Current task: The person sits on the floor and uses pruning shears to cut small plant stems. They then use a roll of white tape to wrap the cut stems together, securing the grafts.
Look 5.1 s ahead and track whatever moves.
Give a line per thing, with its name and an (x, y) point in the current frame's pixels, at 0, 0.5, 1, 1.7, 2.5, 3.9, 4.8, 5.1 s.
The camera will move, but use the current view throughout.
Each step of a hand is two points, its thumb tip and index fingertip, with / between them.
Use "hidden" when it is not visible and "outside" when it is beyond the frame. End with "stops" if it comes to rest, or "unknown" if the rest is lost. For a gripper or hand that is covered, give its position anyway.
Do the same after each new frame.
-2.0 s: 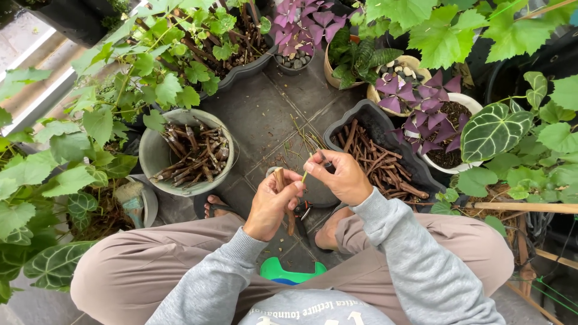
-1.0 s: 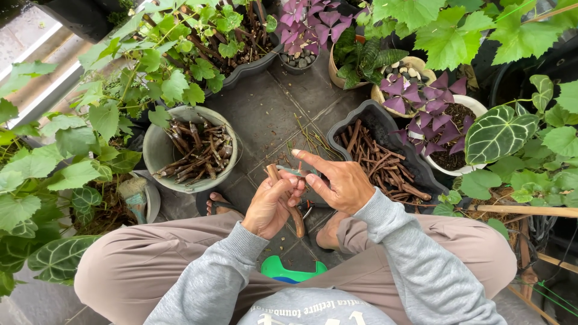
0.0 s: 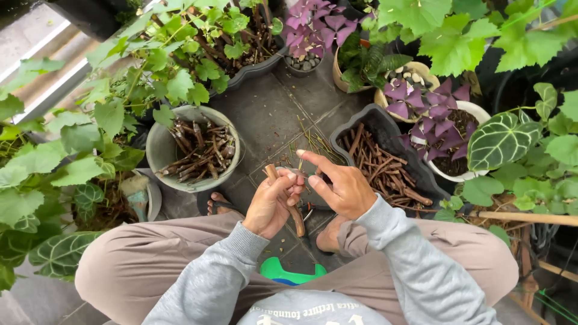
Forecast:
thick brown woody cutting: (288, 200) (283, 194) (282, 195) (279, 198) (285, 190) (288, 196) (275, 178) (275, 171)
thin green scion stem: (300, 167) (299, 167) (297, 169) (294, 169) (306, 164) (305, 174) (283, 156) (282, 151)
black-handled knife: (316, 177) (322, 168) (315, 174) (336, 171) (335, 165) (325, 165) (313, 171) (319, 196)
roll of white tape: (281, 172) (281, 172) (281, 172) (281, 172) (281, 172) (281, 172) (281, 172) (280, 155)
left hand: (293, 174)/(293, 173) (297, 177)/(296, 171) (297, 177)/(297, 172) (295, 173)/(296, 168) (292, 177)/(298, 172) (301, 179)/(308, 178) (278, 165)/(284, 160) (277, 160)/(285, 154)
right hand: (314, 178)/(302, 155) (319, 167)/(303, 159) (315, 171)/(299, 163) (320, 170)/(321, 162) (312, 161)/(311, 157) (312, 169)/(307, 170) (317, 182)/(314, 163) (289, 184)/(287, 164)

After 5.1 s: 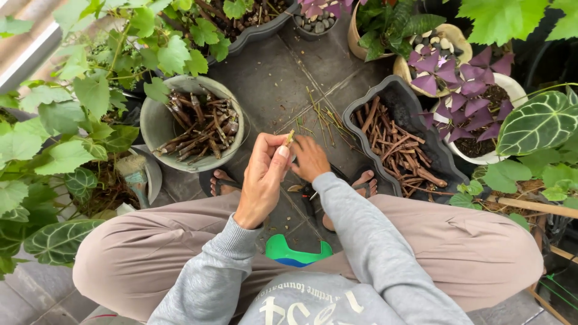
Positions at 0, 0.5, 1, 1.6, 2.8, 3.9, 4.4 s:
thick brown woody cutting: (282, 161) (275, 151) (267, 145) (283, 154) (284, 173) (290, 163) (291, 160)
thin green scion stem: (290, 138) (281, 134) (270, 129) (289, 126) (287, 131) (296, 142) (299, 144)
roll of white tape: (287, 142) (286, 108) (296, 108) (328, 147) (326, 193) (332, 197) (335, 199)
left hand: (284, 149)/(292, 141) (274, 144)/(282, 136) (264, 140)/(271, 132) (282, 138)/(292, 133) (280, 145)/(288, 135) (290, 153)/(296, 142) (293, 154)/(296, 140)
right hand: (293, 165)/(292, 144) (281, 132)/(296, 111) (294, 134)/(307, 105) (347, 121)/(316, 121) (315, 153)/(309, 133) (311, 162)/(313, 124) (310, 165)/(314, 137)

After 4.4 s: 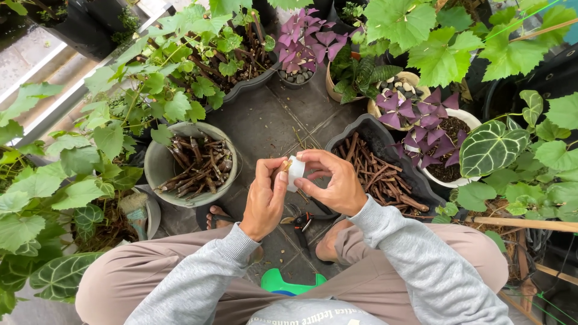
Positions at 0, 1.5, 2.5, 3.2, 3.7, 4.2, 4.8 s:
thick brown woody cutting: (280, 179) (276, 181) (281, 184) (258, 165) (256, 165) (264, 168) (272, 173)
thin green scion stem: (287, 164) (279, 164) (286, 171) (259, 148) (253, 146) (262, 151) (273, 156)
roll of white tape: (294, 173) (291, 183) (295, 185) (288, 189) (280, 202) (287, 207) (290, 211)
left hand: (281, 173)/(284, 161) (279, 175)/(273, 159) (283, 184)/(283, 163) (257, 160)/(259, 146) (250, 157)/(255, 146) (260, 163)/(265, 150) (269, 167)/(273, 154)
right hand: (297, 183)/(300, 159) (293, 193)/(291, 168) (288, 199)/(285, 165) (302, 181)/(290, 181) (290, 198)/(278, 204) (294, 188)/(280, 203) (290, 184)/(279, 211)

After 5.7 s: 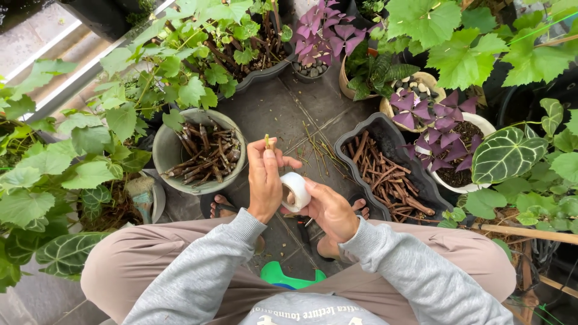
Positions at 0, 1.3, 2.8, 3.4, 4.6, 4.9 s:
thick brown woody cutting: (269, 161) (299, 167) (291, 184) (306, 189) (279, 161) (281, 177)
thin green scion stem: (267, 141) (305, 153) (302, 152) (336, 189) (299, 143) (298, 148)
roll of white tape: (294, 191) (297, 205) (319, 169) (319, 164) (305, 173) (325, 175)
left hand: (266, 151)/(274, 138) (298, 161)/(306, 154) (297, 161)/(301, 155) (324, 193)/(318, 183) (289, 155)/(288, 151) (299, 165)/(292, 156)
right hand: (311, 182)/(287, 181) (312, 189)/(317, 193) (319, 176)/(320, 171) (325, 158)/(318, 166) (317, 194)/(305, 186) (329, 174)/(328, 187)

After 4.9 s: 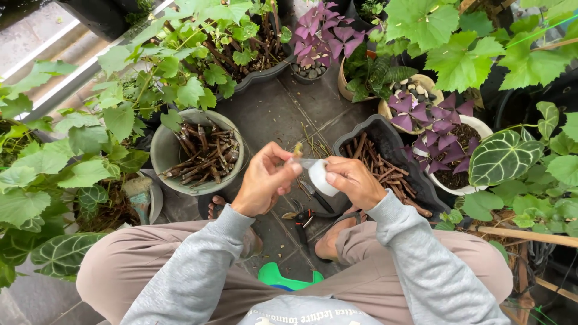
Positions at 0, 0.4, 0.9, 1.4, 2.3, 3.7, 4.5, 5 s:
thick brown woody cutting: (282, 179) (306, 194) (285, 169) (288, 169) (310, 195) (290, 184) (289, 189) (292, 191)
thin green scion stem: (298, 150) (332, 193) (316, 172) (300, 151) (331, 185) (301, 158) (302, 156) (308, 163)
roll of white tape: (325, 177) (329, 160) (315, 169) (330, 179) (334, 156) (331, 175) (332, 175) (338, 175)
left hand: (300, 167)/(292, 158) (321, 200)/(317, 190) (301, 170)/(293, 162) (297, 159)/(302, 157) (322, 196)/(322, 196) (301, 169)/(300, 164) (298, 170)/(298, 162) (306, 175)/(302, 164)
right hand: (329, 176)/(328, 188) (321, 153)/(321, 168) (313, 187)/(302, 175) (329, 171)/(323, 186) (327, 157)/(331, 167) (326, 191)/(329, 183) (329, 186)/(335, 186) (329, 190)/(345, 182)

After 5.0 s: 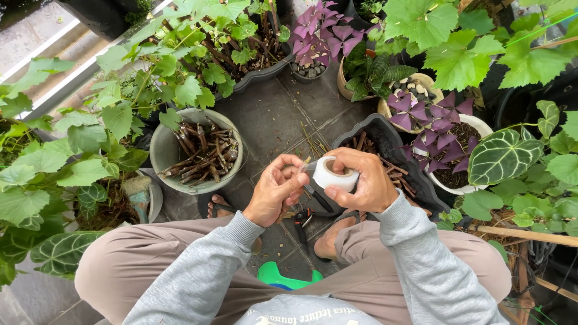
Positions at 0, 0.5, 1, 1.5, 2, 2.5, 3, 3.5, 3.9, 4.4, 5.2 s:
thin green scion stem: (306, 162) (304, 164) (289, 150) (286, 150) (284, 152) (295, 150) (292, 150) (288, 153) (292, 154) (298, 152) (294, 156)
roll of white tape: (336, 174) (334, 173) (315, 181) (321, 182) (321, 180) (325, 177) (326, 175) (323, 176) (321, 178) (324, 176) (315, 179)
left hand: (304, 175)/(300, 164) (294, 169)/(305, 169) (287, 162)/(291, 158) (278, 156)/(293, 155) (286, 159)/(297, 160) (290, 159)/(293, 161) (281, 156)/(292, 158) (294, 163)/(297, 161) (290, 161)/(298, 159) (301, 171)/(297, 168) (294, 168)/(293, 169)
right hand: (327, 190)/(343, 182) (330, 184)/(339, 180) (314, 187)/(308, 200) (315, 182)/(328, 192) (312, 186)/(329, 188) (318, 182)/(337, 183) (322, 180)/(340, 182) (315, 181)/(335, 184) (312, 184)/(333, 185) (315, 181)/(337, 184) (308, 184)/(326, 185)

